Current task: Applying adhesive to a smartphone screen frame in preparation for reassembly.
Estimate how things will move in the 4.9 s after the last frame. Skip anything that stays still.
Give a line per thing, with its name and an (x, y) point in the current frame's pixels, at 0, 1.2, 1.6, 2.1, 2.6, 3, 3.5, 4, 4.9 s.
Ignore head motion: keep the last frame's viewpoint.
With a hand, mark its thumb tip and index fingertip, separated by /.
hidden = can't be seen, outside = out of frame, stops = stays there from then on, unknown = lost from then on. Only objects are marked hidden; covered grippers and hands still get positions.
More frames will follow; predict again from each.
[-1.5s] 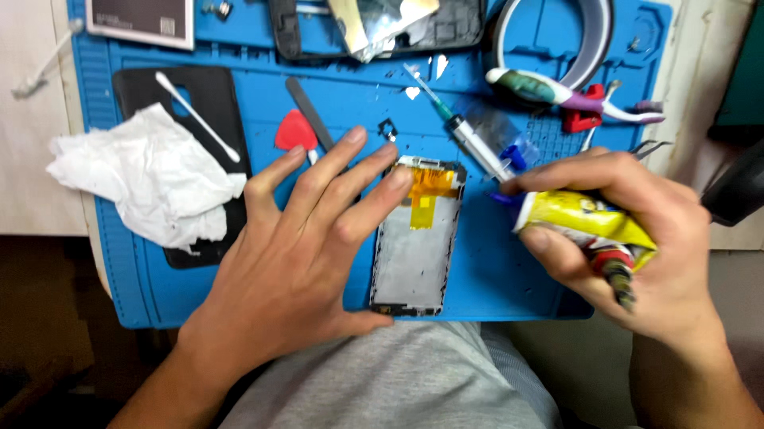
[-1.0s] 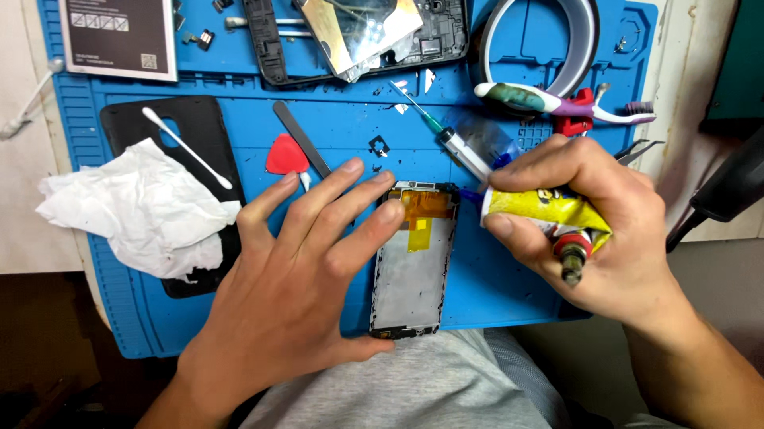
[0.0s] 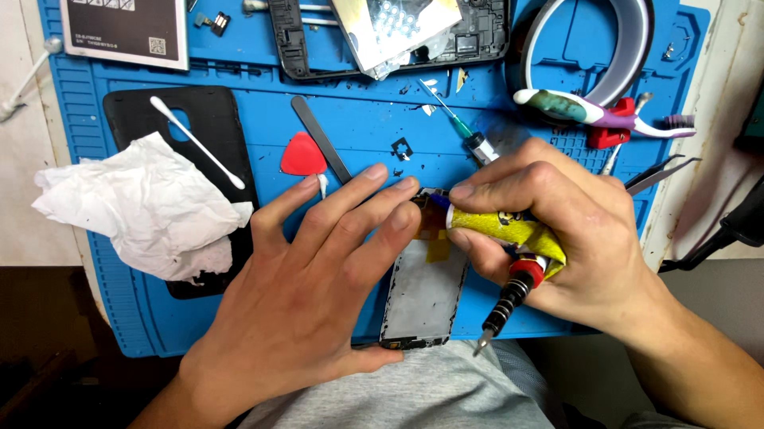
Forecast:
yellow glue tube with blue nozzle: (501, 226) (502, 220) (503, 221) (502, 220) (505, 219) (605, 197) (655, 245) (728, 327) (577, 236)
red and black precision screwdriver: (511, 298) (512, 288) (511, 286) (512, 284) (514, 282) (661, 269) (723, 313) (669, 308) (592, 301)
left hand: (400, 373)/(414, 216) (403, 376)/(420, 221) (403, 371)/(418, 224) (407, 369)/(421, 227) (407, 372)/(423, 226) (405, 366)/(421, 219) (399, 381)/(424, 220) (402, 370)/(428, 222) (413, 354)/(430, 221)
right hand: (457, 231)/(467, 201) (460, 220)/(467, 193) (461, 219)/(467, 194) (461, 219)/(465, 193) (462, 213)/(469, 192) (548, 197)/(586, 157) (593, 260)/(612, 200) (737, 296)/outside (527, 237)/(545, 205)

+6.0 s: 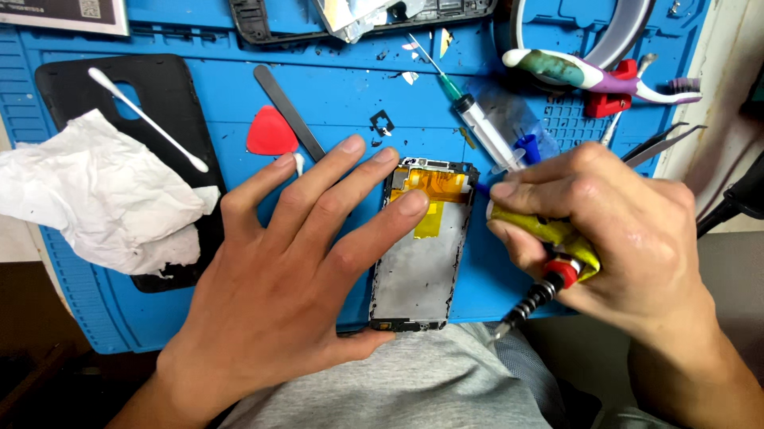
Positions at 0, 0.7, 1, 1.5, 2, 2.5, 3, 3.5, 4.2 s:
yellow glue tube with blue nozzle: (540, 229) (544, 228) (601, 238) (589, 307) (528, 324) (548, 338) (557, 326) (535, 338) (574, 247)
red and black precision screwdriver: (537, 297) (543, 295) (634, 322) (640, 389) (563, 393) (601, 412) (604, 392) (588, 419) (617, 303)
left hand: (388, 344)/(417, 206) (390, 345)/(416, 206) (421, 357)/(414, 196) (405, 326)/(415, 194) (400, 329)/(421, 191) (411, 333)/(420, 191) (418, 334)/(420, 193) (427, 338)/(413, 193) (403, 332)/(409, 192)
right hand: (498, 222)/(507, 197) (501, 226)/(510, 199) (536, 230)/(563, 198) (534, 318)/(549, 270) (483, 335)/(493, 303) (504, 353)/(507, 313) (512, 340)/(518, 308) (491, 357)/(493, 317) (520, 251)/(546, 219)

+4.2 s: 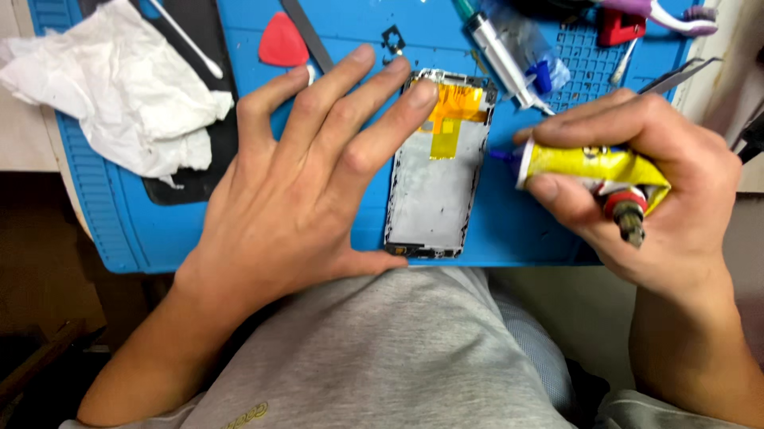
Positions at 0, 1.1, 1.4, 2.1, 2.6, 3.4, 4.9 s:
yellow glue tube with blue nozzle: (585, 166) (639, 79) (706, 150) (651, 184) (487, 200) (458, 178) (448, 228)
red and black precision screwdriver: (629, 219) (699, 148) outside (718, 232) (491, 261) (468, 241) (467, 291)
left hand: (408, 276)/(419, 94) (417, 304)/(405, 95) (425, 296)/(381, 73) (398, 287)/(401, 81) (397, 286)/(424, 86) (403, 275)/(409, 78) (400, 271)/(404, 82)
right hand: (530, 174)/(556, 140) (586, 91)/(631, 40) (652, 164)/(693, 101) (590, 193)/(607, 149) (452, 206)/(455, 172) (427, 179)/(433, 158) (416, 237)/(418, 213)

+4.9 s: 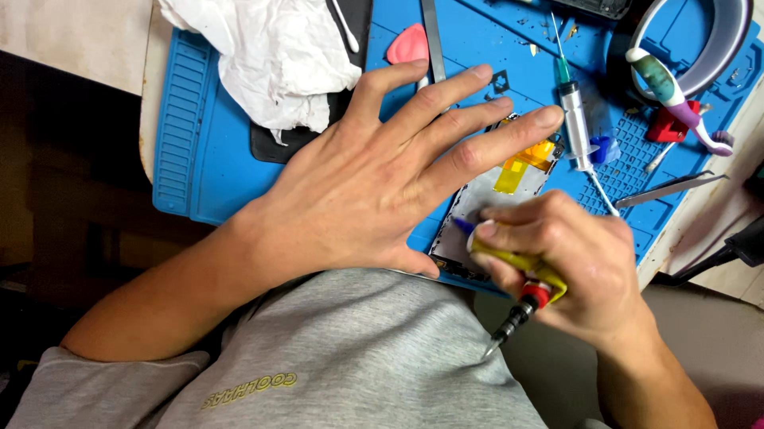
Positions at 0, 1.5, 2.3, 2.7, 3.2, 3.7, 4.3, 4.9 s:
yellow glue tube with blue nozzle: (513, 255) (641, 231) (617, 245) (623, 214) (625, 205) (648, 203) (616, 266) (583, 291)
red and black precision screwdriver: (519, 316) (667, 293) (623, 298) (624, 266) (623, 253) (653, 258) (630, 326) (592, 356)
left hand: (432, 281)/(538, 121) (434, 285)/(544, 117) (430, 282)/(536, 117) (426, 282)/(532, 117) (429, 281)/(528, 119) (437, 282)/(526, 121) (433, 281)/(533, 121) (448, 295)/(542, 121)
right hand: (478, 255)/(486, 235) (589, 219)/(619, 193) (575, 231)/(599, 218) (585, 203)/(605, 188) (585, 186)/(605, 175) (603, 190)/(630, 173) (571, 257)/(592, 238) (538, 271)/(556, 260)

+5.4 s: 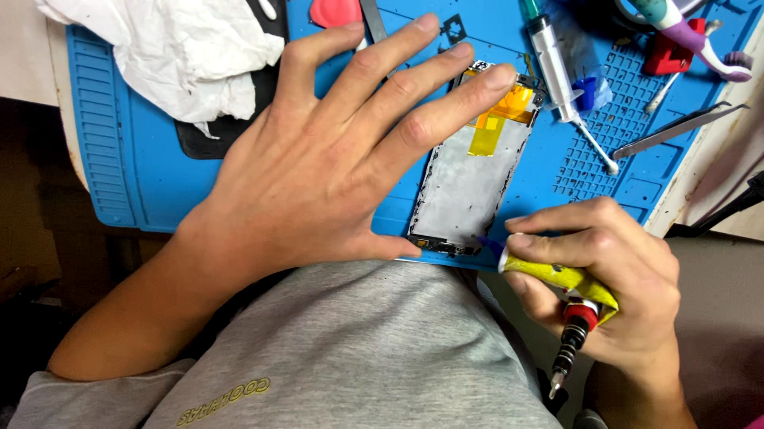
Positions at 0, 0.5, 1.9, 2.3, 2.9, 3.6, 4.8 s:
yellow glue tube with blue nozzle: (553, 274) (534, 273) (539, 276) (543, 276) (553, 276) (632, 270) (679, 282)
red and black precision screwdriver: (572, 341) (548, 335) (548, 336) (553, 335) (564, 333) (679, 344) (716, 357)
left hand: (420, 270)/(498, 76) (410, 265)/(493, 75) (435, 265)/(486, 71) (413, 259)/(484, 72) (466, 265)/(483, 76) (412, 271)/(487, 84) (460, 250)/(444, 267)
right hand: (508, 266)/(518, 247) (491, 271)/(496, 249) (496, 266)/(500, 253) (500, 267)/(501, 254) (508, 264)/(512, 253) (577, 266)/(597, 235) (625, 278)/(652, 242)

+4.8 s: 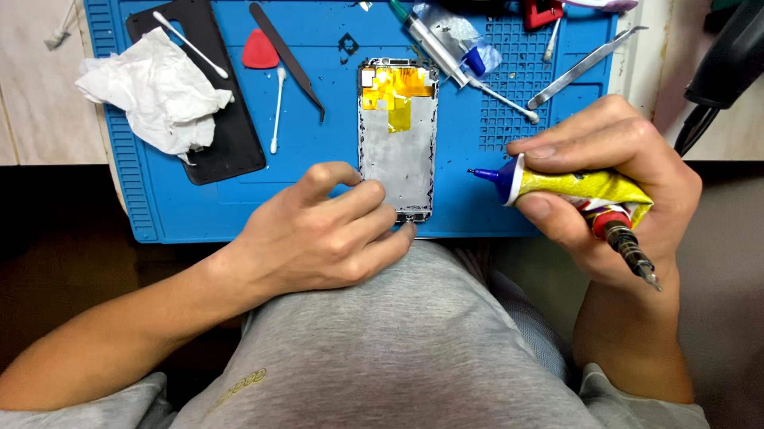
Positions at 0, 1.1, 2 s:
smartphone screen frame with amber tape: (398, 141) (401, 130) (398, 118)
left hand: (391, 207)/(389, 228) (424, 214)/(399, 220) (420, 211)/(390, 222)
right hand: (525, 195)/(542, 159) (527, 205)/(537, 167) (522, 210)/(538, 170)

